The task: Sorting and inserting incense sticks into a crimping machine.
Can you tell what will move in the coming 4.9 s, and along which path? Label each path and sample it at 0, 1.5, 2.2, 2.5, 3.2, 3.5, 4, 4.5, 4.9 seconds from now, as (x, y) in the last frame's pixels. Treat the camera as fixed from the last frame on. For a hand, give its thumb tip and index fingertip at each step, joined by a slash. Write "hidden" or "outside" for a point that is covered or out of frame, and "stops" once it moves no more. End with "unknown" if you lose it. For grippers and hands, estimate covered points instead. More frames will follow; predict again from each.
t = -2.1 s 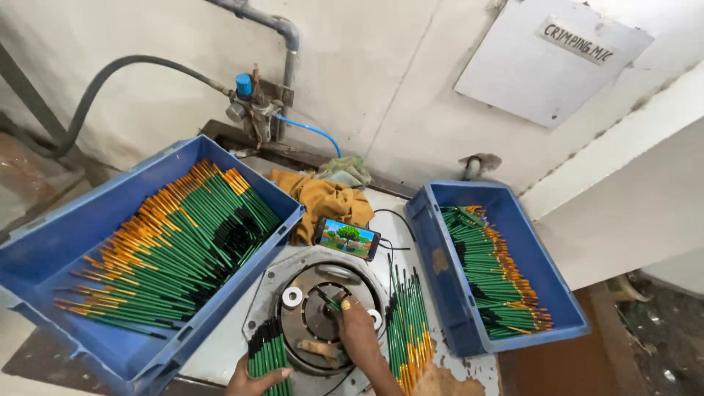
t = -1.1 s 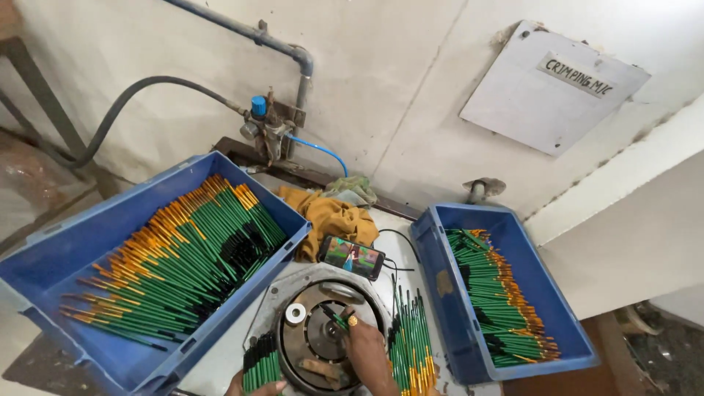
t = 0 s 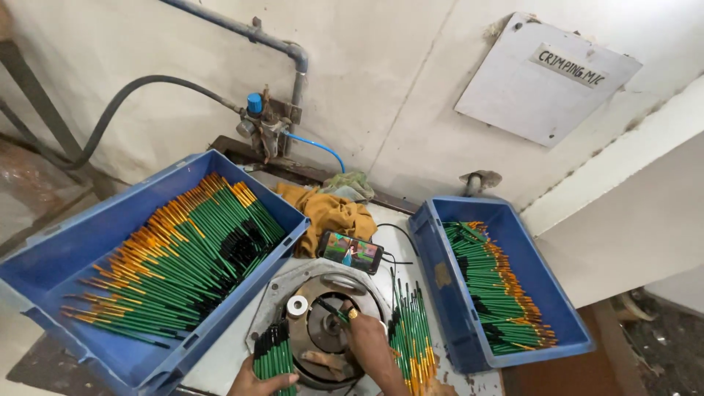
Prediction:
large bundle of green brushes: (274, 366) (268, 390) outside outside outside outside outside outside outside
small bunch of green brushes: (343, 317) (344, 317) (334, 355) (400, 350) (352, 337) (362, 337) (355, 333) (352, 334) (348, 369)
left hand: (290, 373)/(281, 354) (280, 370)/(269, 364) (306, 392)/(301, 360) outside/(293, 382) outside outside/(297, 390) outside/(297, 386) outside/(292, 390) outside/(298, 378)
right hand: (339, 320)/(346, 312) (346, 328)/(350, 308) (337, 346)/(341, 339) (369, 354)/(371, 347) (352, 343)/(356, 326) (354, 345)/(356, 325) (364, 339)/(365, 320) (355, 341)/(358, 322) (335, 370)/(338, 359)

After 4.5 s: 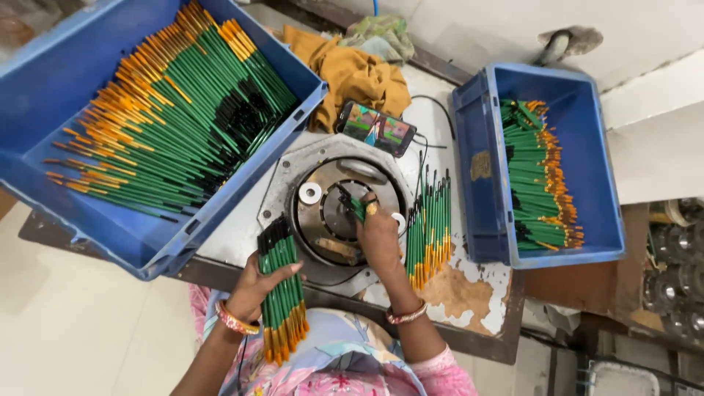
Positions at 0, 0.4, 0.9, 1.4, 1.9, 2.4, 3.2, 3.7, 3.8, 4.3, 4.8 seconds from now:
large bundle of green brushes: (282, 290) (282, 284) (280, 291) (279, 279) (282, 278) (276, 287) (279, 277) (278, 280) (277, 276) (280, 280) (282, 282)
small bunch of green brushes: (357, 208) (351, 247) (356, 209) (356, 204) (356, 243) (358, 206) (350, 248) (360, 201) (357, 198) (366, 223) (358, 206)
left hand: (293, 267)/(291, 256) (304, 278)/(298, 249) (295, 259)/(294, 250) (292, 261)/(288, 250) (304, 273)/(301, 240) (288, 260)/(289, 252) (303, 270)/(298, 241) (290, 256)/(288, 249) (291, 255)/(289, 249) (301, 269)/(297, 251) (299, 255)/(296, 249)
right hand: (360, 215)/(366, 197) (337, 246)/(341, 236) (365, 217)/(364, 197) (358, 213)/(361, 194) (341, 247)/(345, 235) (362, 215)/(367, 194) (336, 252)/(335, 239) (363, 211)/(369, 184) (360, 210)/(368, 183) (344, 223)/(353, 210) (366, 221)/(368, 191)

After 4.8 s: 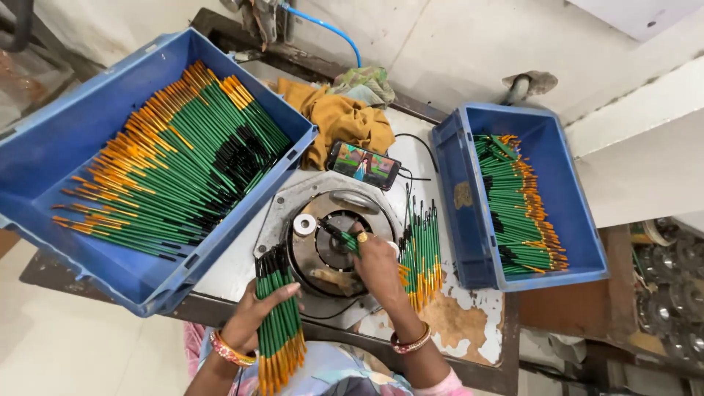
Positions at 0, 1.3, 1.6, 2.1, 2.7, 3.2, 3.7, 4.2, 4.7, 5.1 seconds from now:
small bunch of green brushes: (349, 241) (351, 237) (349, 240) (354, 235) (348, 237) (343, 232) (329, 285) (349, 238) (351, 233) (362, 278)
left hand: (294, 291)/(291, 285) (292, 296)/(288, 288) (282, 296)/(281, 292) (293, 304)/(288, 290) (285, 287)/(280, 281) (285, 292)/(283, 287) (301, 311)/(296, 289) (284, 294)/(284, 288) (287, 301)/(285, 291) (296, 307)/(293, 292)
right hand: (357, 254)/(358, 226) (363, 249)/(362, 227) (354, 249)/(354, 230) (349, 245)/(354, 233) (354, 249)/(356, 221) (344, 242)/(351, 224) (317, 296)/(327, 283) (351, 247)/(354, 225) (349, 241)/(355, 226) (340, 280)/(343, 269)

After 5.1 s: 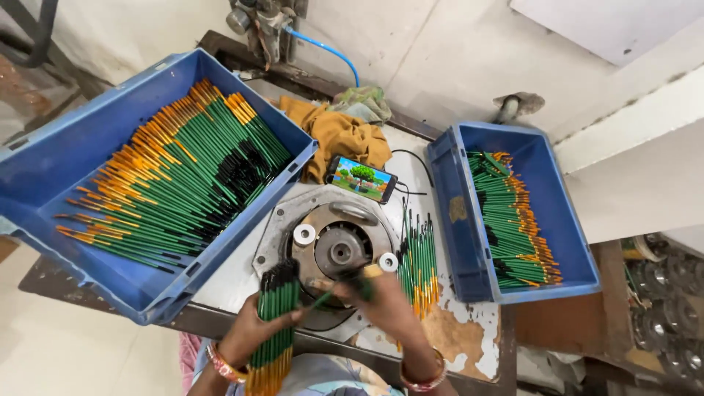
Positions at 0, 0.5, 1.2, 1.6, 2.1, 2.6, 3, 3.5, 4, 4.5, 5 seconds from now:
large bundle of green brushes: (274, 326) (270, 331) (274, 340) (283, 339) (262, 338) (276, 335) (289, 333) (288, 341) (264, 339) (266, 342) (272, 339)
small bunch of green brushes: (361, 286) (352, 254) (358, 288) (354, 292) (406, 293) (510, 248) hidden hidden hidden hidden hidden
small bunch of green brushes: hidden hidden hidden hidden hidden hidden hidden (323, 329) (390, 267) (357, 263) (344, 297)
left hand: (295, 315)/(293, 300) (286, 315)/(283, 308) (294, 327)/(291, 315) (303, 336)/(299, 315) (271, 322)/(273, 306) (291, 322)/(291, 312) (310, 342)/(301, 319) (310, 354)/(303, 325) (281, 325)/(279, 316) (280, 327)/(276, 320) (293, 348)/(286, 324)
right hand: (339, 288)/(343, 277) (352, 262)/(356, 241) (335, 286)/(341, 290) (330, 292)/(335, 290) (394, 303)/(402, 295) (496, 252)/(504, 242) (356, 298)/(358, 284) (327, 320)/(332, 321) (400, 266)/(400, 267) (352, 261)/(358, 260) (337, 292)/(338, 283)

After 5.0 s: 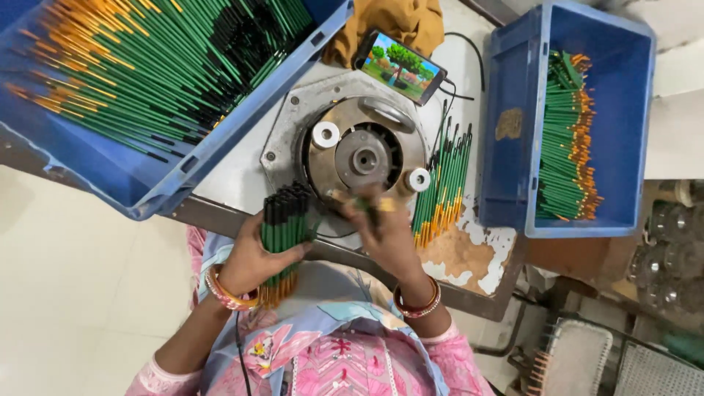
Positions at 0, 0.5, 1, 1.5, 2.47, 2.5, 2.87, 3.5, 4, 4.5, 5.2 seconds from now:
small bunch of green brushes: (370, 209) (414, 186) (383, 171) (341, 216) (387, 172) (386, 170) (390, 201) (381, 166) (378, 161) (402, 201) (385, 165)
left hand: (307, 252)/(300, 226) (294, 230)/(295, 213) (286, 225)/(285, 214) (309, 250)/(303, 224) (293, 225)/(289, 221) (294, 227)/(290, 223) (300, 251)/(299, 231) (298, 222)/(292, 214) (292, 222)/(291, 213) (307, 232)/(300, 206) (294, 219)/(293, 204)
right hand: (362, 202)/(365, 192) (414, 184)/(414, 181) (375, 168)/(384, 169) (350, 221)/(346, 204) (379, 171)/(389, 167) (379, 172)/(387, 166) (391, 188)/(389, 191) (380, 167)/(385, 159) (376, 163)/(382, 155) (386, 200)/(386, 193) (380, 168)/(388, 160)

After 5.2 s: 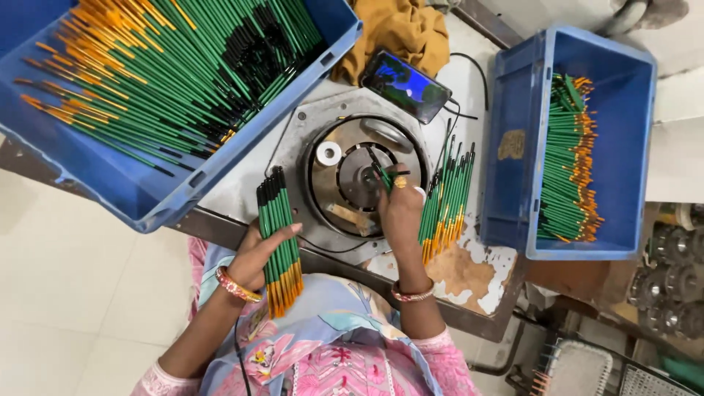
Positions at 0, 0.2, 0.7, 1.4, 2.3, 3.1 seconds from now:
small bunch of green brushes: (386, 179) (381, 174) (357, 224) (391, 182) (435, 212) (385, 177)
left hand: (296, 230)/(296, 216) (297, 232)/(297, 224) (315, 251)/(308, 219) (299, 232)/(292, 227) (305, 234)/(298, 218) (306, 232)/(298, 225)
right hand: (381, 182)/(389, 175) (378, 180)/(385, 168) (352, 230)/(354, 216) (384, 183)/(390, 171) (401, 207)/(403, 202) (381, 182)/(392, 167)

